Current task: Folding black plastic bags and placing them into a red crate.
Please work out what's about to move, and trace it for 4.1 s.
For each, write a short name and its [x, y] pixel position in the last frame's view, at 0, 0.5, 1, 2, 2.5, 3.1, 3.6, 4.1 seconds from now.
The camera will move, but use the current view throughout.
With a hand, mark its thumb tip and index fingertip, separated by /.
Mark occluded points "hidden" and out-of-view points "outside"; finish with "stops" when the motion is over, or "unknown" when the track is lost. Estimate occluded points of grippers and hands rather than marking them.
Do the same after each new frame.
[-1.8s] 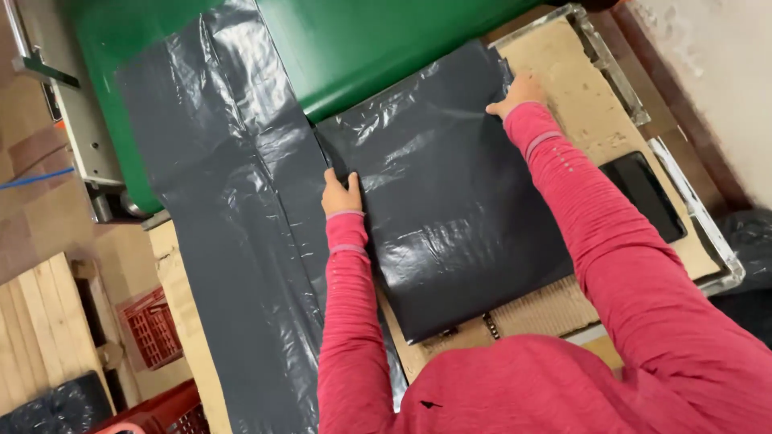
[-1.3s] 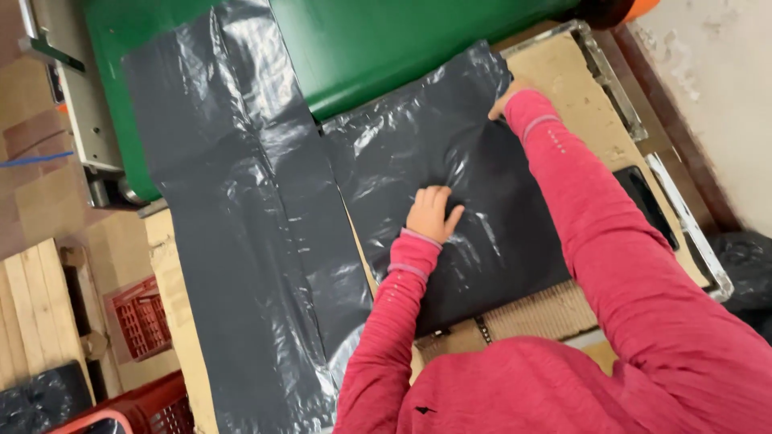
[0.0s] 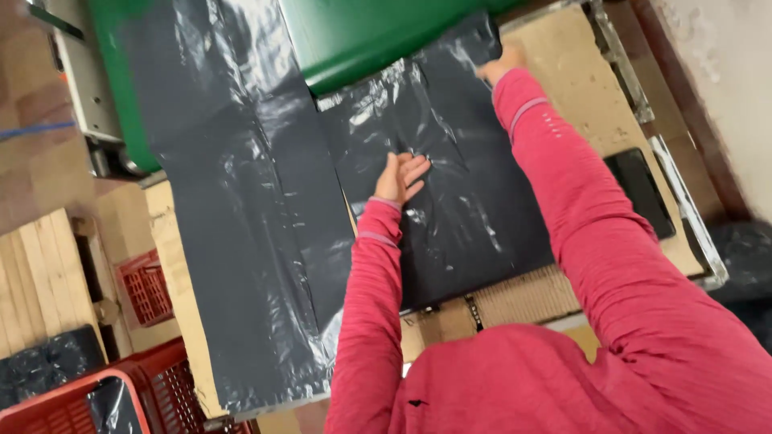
black plastic bag: [440, 175] [474, 241] [499, 244] [556, 272] stops
black plastic bag: [241, 187] [241, 187] [241, 187] [299, 291] [285, 280] [335, 254] [348, 231] [357, 274]
left hand: [388, 151]/[414, 154] [349, 209]/[354, 204] [456, 334]/[448, 325] [373, 379]/[336, 333] [267, 424]/[262, 412] [133, 281]/[177, 251] [238, 237]/[218, 235] [246, 259]/[269, 242]
right hand: [477, 73]/[492, 53] [571, 237]/[570, 240] [483, 338]/[464, 301] [405, 391]/[373, 351] [357, 353]/[358, 345] [363, 190]/[368, 181] [344, 147]/[364, 132] [373, 280]/[380, 273]

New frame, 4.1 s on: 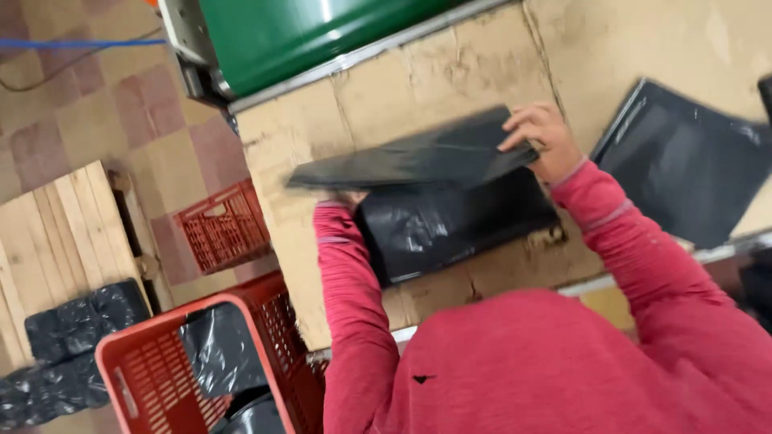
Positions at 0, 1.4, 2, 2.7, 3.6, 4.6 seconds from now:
black plastic bag: [682, 163] [682, 163] [682, 163] [636, 218] [221, 418] hidden
black plastic bag: [434, 187] [451, 213] [594, 201] [632, 201] [211, 412] [223, 417]
black plastic bag: hidden hidden hidden hidden [305, 159] [337, 130]
left hand: [324, 168]/[345, 154] [410, 216]/[388, 211] [538, 198]/[517, 191] [597, 242]/[587, 229] [236, 422]/[218, 433] [404, 274]/[375, 240]
right hand: [498, 149]/[502, 146] [489, 235]/[480, 240] [635, 214]/[646, 194] [671, 184]/[646, 133] [219, 397]/[201, 378] [414, 189]/[426, 179]

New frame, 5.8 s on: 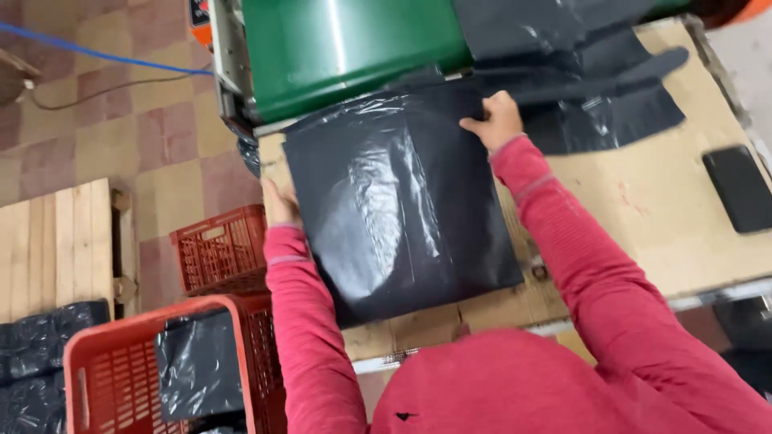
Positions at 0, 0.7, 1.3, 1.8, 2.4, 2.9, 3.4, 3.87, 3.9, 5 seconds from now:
black plastic bag: [398, 199] [401, 167] [420, 215] [442, 223] [443, 209] [424, 250] [374, 262] stops
black plastic bag: [573, 72] [573, 72] [573, 72] [573, 72] [573, 72] [573, 72] [567, 47] [628, 36] [633, 40] outside
left hand: [264, 163]/[296, 155] [449, 197]/[439, 169] [305, 191]/[331, 186] [411, 176]/[404, 174] [398, 288]/[397, 288] [377, 263]/[370, 263] [417, 231]/[393, 213] [546, 229]/[543, 225] [554, 230]/[553, 226] [542, 315]/[535, 309]
right hand: [464, 122]/[476, 113] [445, 87]/[455, 67] [508, 209]/[497, 216] [475, 159]/[471, 151] [422, 297]/[413, 258] [460, 272]/[457, 268] [631, 89]/[664, 78] [631, 101]/[646, 98] [631, 105]/[646, 99] [766, 301]/[759, 291]

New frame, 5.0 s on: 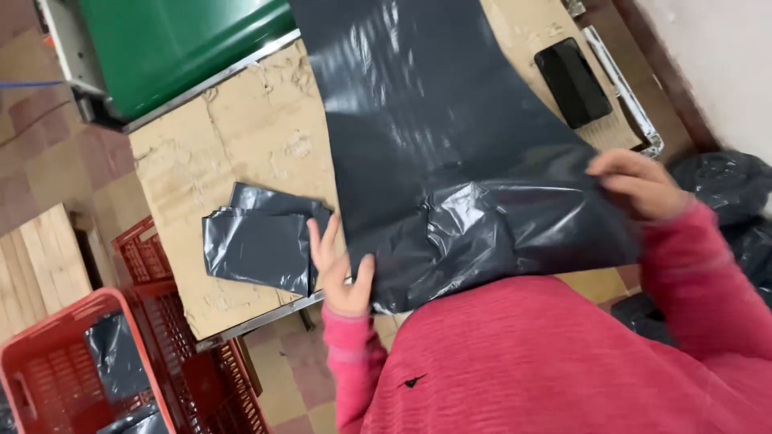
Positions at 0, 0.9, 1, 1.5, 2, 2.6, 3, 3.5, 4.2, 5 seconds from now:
black plastic bag: [263, 239] [263, 239] [263, 239] [263, 239] [263, 239] [263, 239] [263, 239] [263, 239] [296, 238] [328, 232]
black plastic bag: [446, 157] [393, 38] [396, 36] [401, 36] [422, 113] [453, 134] [500, 113] [508, 132] [458, 189] [445, 225]
left hand: [368, 255]/[368, 249] [312, 94]/[303, 89] [340, 76]/[323, 63] [383, 74]/[388, 63] [314, 101]/[326, 111] [449, 229]/[442, 225] [438, 107]/[430, 130] [459, 127]/[444, 126] [236, 242]/[202, 246] [277, 217]/[268, 219]
right hand: [604, 183]/[596, 174] outside [436, 2]/outside outside [512, 113]/[500, 114] [445, 223]/[431, 204] [529, 147]/[525, 160] [541, 169]/[549, 175] [498, 154]/[501, 149] [490, 199]/[488, 190]

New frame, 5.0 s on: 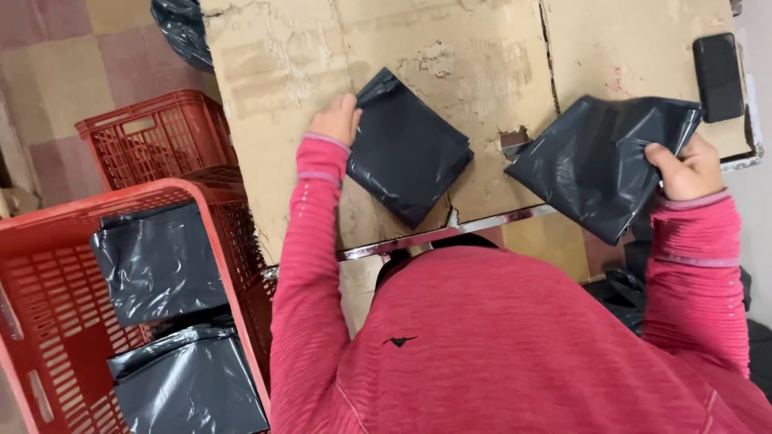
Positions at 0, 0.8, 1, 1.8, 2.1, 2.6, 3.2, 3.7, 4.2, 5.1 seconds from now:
black plastic bag: [404, 147] [396, 130] [394, 136] [270, 175] [102, 226] [158, 249] hidden hidden hidden hidden
black plastic bag: [603, 163] [396, 125] [398, 131] [255, 182] [86, 231] [149, 248] [163, 262] stops
left hand: [361, 111]/[348, 111] [333, 126]/[310, 109] [378, 116]/[349, 81] [170, 245]/[92, 243] [105, 283]/[97, 277] [169, 282]/[146, 304] [414, 226]/[402, 244] [489, 205]/[480, 227] [451, 142]/[434, 153] [453, 148]/[439, 164]
right hand: [650, 147]/[652, 138] [458, 148]/[487, 118] [396, 223]/[383, 207] [324, 137]/[310, 118] [90, 201]/[61, 181] [180, 246]/[156, 247] [454, 226]/[452, 225] [521, 176]/[533, 178] [553, 101]/[564, 75] [539, 113]/[564, 80]

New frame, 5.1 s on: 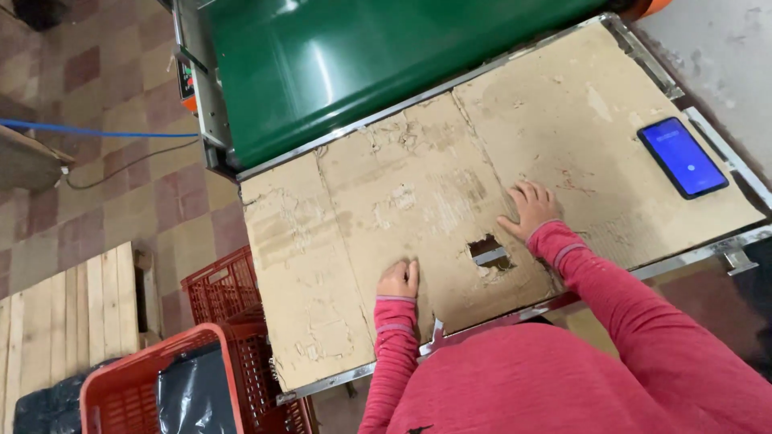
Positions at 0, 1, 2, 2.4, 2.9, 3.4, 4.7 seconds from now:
black plastic bag: outside outside outside outside [324, 70] [366, 250] [356, 197]
black plastic bag: outside outside outside outside [502, 63] [519, 120] [519, 120]
left hand: [416, 262]/[408, 277] [403, 258]/[394, 276] [323, 150]/[327, 157] [302, 134]/[320, 139] [312, 200]/[326, 209] [296, 348]/[283, 346] [407, 220]/[382, 196]
right hand: [497, 219]/[509, 189] [666, 194]/[693, 177] [477, 102]/[473, 99] [472, 63]/[462, 80] [449, 228]/[454, 203] [473, 302]/[471, 298] [392, 159]/[409, 133]

